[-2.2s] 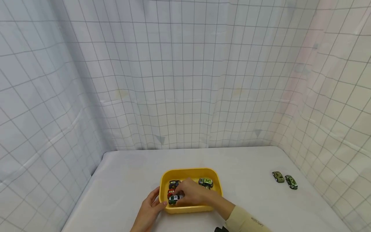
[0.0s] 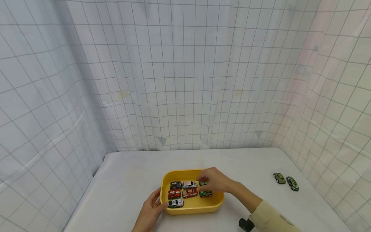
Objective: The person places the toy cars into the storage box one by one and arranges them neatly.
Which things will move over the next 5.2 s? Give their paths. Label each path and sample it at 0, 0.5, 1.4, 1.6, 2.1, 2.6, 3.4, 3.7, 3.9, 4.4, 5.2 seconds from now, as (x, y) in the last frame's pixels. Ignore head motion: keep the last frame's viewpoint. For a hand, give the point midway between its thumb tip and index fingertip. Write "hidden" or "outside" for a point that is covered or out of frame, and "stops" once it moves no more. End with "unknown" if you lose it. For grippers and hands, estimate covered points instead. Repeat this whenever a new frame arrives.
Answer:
right hand: (192, 186) (203, 182) (226, 175) (229, 174) (238, 172) (245, 172) (260, 173) (266, 174) (270, 175) stops

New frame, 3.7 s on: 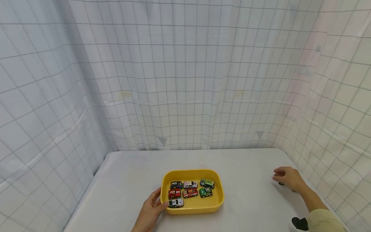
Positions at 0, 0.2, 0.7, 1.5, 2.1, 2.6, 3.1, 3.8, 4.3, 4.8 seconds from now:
olive camouflage toy car: (281, 180) (281, 180) (280, 178) (279, 177) (270, 171) (257, 169) (251, 170) (240, 171) (227, 174) (213, 181)
right hand: (267, 175) (271, 175) (274, 177) (272, 176) (262, 171) (250, 169) (244, 169) (233, 171) (220, 174) (205, 181)

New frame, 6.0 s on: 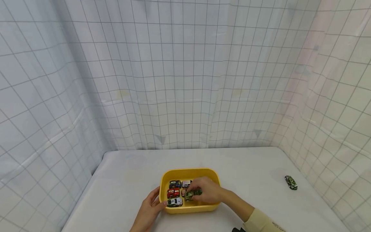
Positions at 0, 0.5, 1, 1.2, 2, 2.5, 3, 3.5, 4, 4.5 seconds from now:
right hand: (183, 195) (183, 196) (184, 198) (183, 197) (191, 191) (201, 188) (210, 182) (222, 178) (234, 175) (248, 172)

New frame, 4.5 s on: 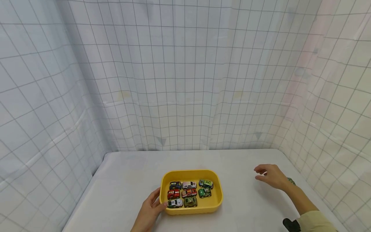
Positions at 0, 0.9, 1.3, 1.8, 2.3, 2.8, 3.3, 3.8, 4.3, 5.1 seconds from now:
green, black and white toy race car: (291, 182) (291, 182) (291, 182) (291, 184) (289, 183) (282, 179) (268, 176) (253, 172) (232, 173) (207, 190)
right hand: (248, 174) (276, 175) (283, 178) (285, 182) (284, 182) (277, 178) (261, 175) (246, 172) (226, 174) (203, 190)

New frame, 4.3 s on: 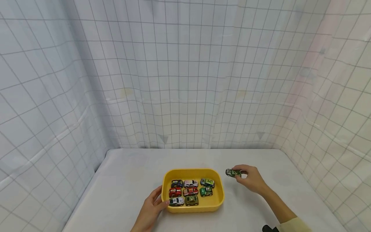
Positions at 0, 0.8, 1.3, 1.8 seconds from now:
green, black and white toy race car: (234, 173) (209, 190) (209, 194) (208, 199)
right hand: (227, 173) (204, 189) (202, 194) (200, 195)

